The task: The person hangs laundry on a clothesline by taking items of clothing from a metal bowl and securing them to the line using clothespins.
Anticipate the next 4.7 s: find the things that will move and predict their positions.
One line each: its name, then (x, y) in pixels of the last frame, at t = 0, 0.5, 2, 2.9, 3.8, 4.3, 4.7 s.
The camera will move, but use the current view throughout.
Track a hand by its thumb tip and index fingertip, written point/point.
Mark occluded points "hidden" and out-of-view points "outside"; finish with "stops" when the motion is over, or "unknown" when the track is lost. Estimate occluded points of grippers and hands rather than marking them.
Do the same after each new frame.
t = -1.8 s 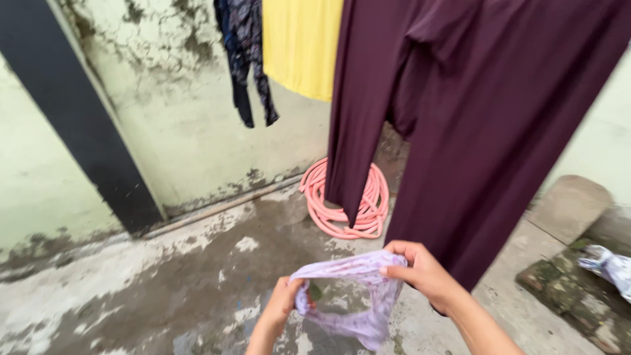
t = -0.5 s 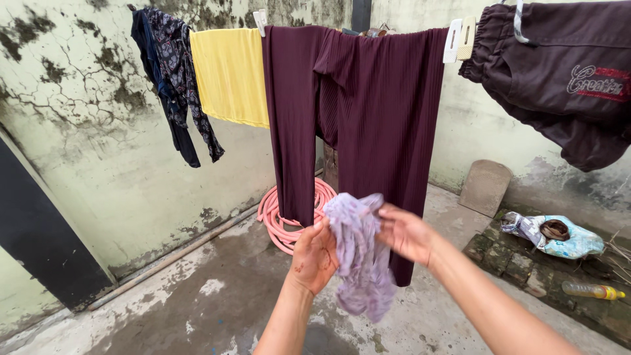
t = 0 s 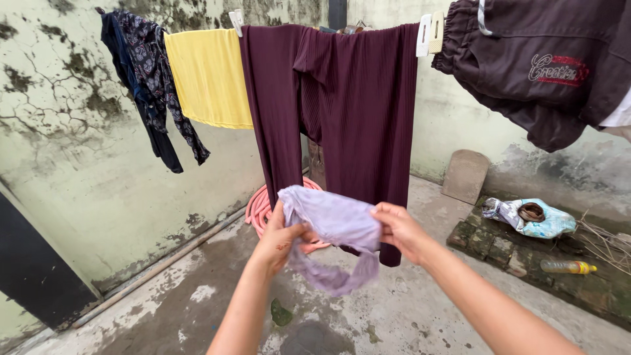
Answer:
lilac floral underwear: (333, 229) (326, 244) outside outside hidden hidden hidden
left hand: (305, 226)/(300, 194) (241, 233)/(238, 234) (569, 213)/(589, 217) outside unknown
right hand: (370, 212)/(370, 219) (440, 208)/(433, 190) outside outside unknown

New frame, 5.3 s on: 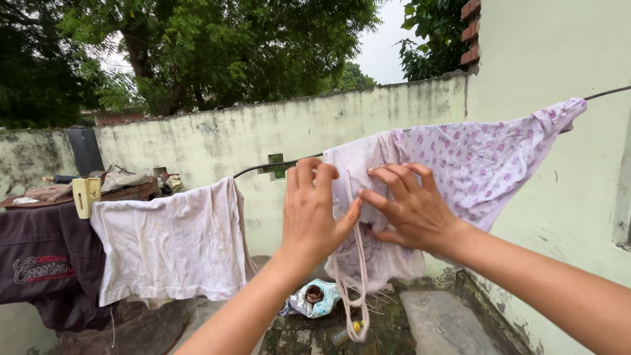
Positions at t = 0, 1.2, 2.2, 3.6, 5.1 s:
lilac floral underwear: (478, 166) (478, 166) (482, 176) (417, 190) hidden
pale pink lace garment with straps: (370, 212) (301, 226) (302, 241) (311, 249) hidden
left hand: (357, 204)/(337, 179) (271, 188)/(268, 184) (327, 175)/(327, 157) (324, 196)/(325, 162) outside
right hand: (376, 231)/(365, 190) (344, 175)/(345, 153) (399, 170)/(413, 149) (341, 217)/(334, 190) outside

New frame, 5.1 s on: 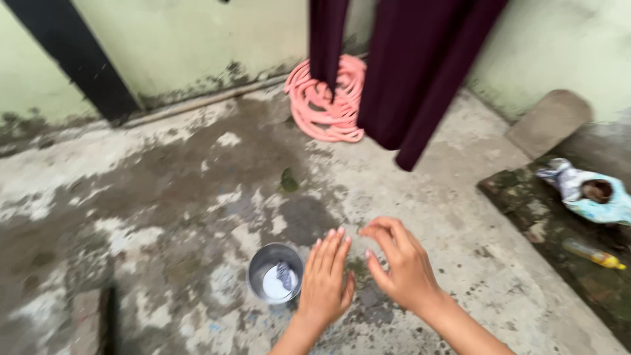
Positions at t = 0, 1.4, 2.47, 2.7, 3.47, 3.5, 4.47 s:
grey sport sock: (285, 275) (311, 218) (293, 213) (280, 208) (279, 108) (288, 133) (278, 140)
left hand: (349, 272)/(347, 238) (312, 236)/(305, 224) (302, 205)/(297, 203) (284, 200)/(278, 197) (240, 92)/(254, 68) (255, 86)/(260, 75) (263, 111)/(268, 126)
right hand: (371, 254)/(367, 234) (309, 227)/(320, 217) (289, 232)/(289, 227) (282, 225)/(287, 224) unknown

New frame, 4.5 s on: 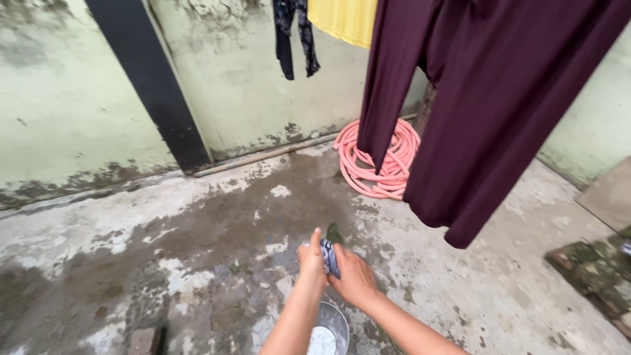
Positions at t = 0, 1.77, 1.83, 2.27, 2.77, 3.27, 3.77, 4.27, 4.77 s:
grey sport sock: (329, 258) hidden hidden hidden (345, 251) (332, 273) (339, 273) (357, 292) (377, 294)

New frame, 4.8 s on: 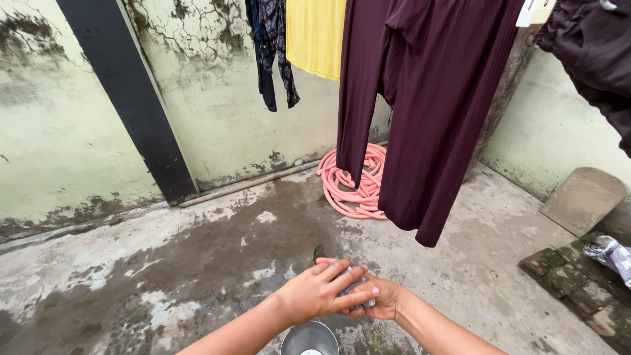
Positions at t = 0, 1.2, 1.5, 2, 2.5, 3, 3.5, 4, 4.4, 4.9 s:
grey sport sock: (357, 288) (358, 275) (358, 272) (348, 264) (332, 265) (325, 266) (345, 241) (356, 241) (374, 273) (490, 346)
grey sport sock: hidden hidden hidden hidden hidden hidden hidden (337, 243) (361, 256) (473, 341)
left hand: (347, 300)/(378, 288) (340, 290)/(375, 269) (340, 282)/(368, 240) (339, 266)/(344, 250) (322, 273)/(323, 265) (317, 274)/(317, 268) (319, 242)/(318, 227) (336, 232)/(328, 223) (369, 255)/(370, 250) (432, 336)/(442, 332)
right hand: (343, 296)/(321, 269) (350, 305)/(352, 297) (345, 290)/(341, 269) (343, 285)/(339, 271) (327, 274)/(337, 268) (332, 268)/(331, 262) (331, 258)/(343, 238) (356, 249)/(360, 235) (379, 274)/(390, 265) (584, 312)/(579, 321)

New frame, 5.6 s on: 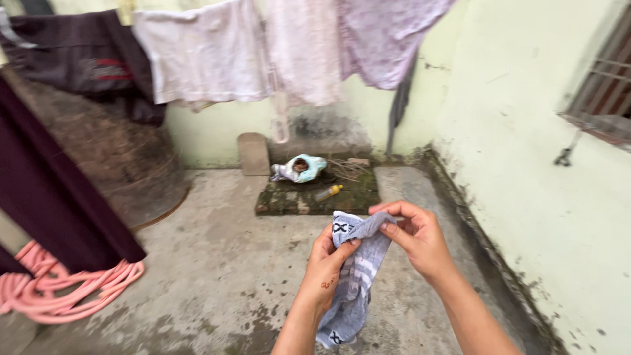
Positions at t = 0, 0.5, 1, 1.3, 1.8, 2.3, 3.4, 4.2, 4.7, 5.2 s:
grey sport sock: (363, 261) (443, 220) (562, 83) outside outside outside outside hidden hidden hidden
grey sport sock: (345, 276) (398, 208) (385, 153) (404, 127) (447, 99) (545, 19) (528, 5) hidden hidden hidden
left hand: (360, 240)/(361, 226) (411, 214)/(408, 203) (407, 149)/(406, 144) (426, 131)/(423, 126) (447, 98)/(437, 88) (577, 51)/(550, 15) outside (542, 6)/outside (364, 160)/(366, 134) (207, 179)/(188, 157)
right hand: (383, 224)/(380, 217) (469, 190)/(462, 193) (606, 20)/(590, 31) outside outside (562, 28)/(562, 5) outside outside unknown

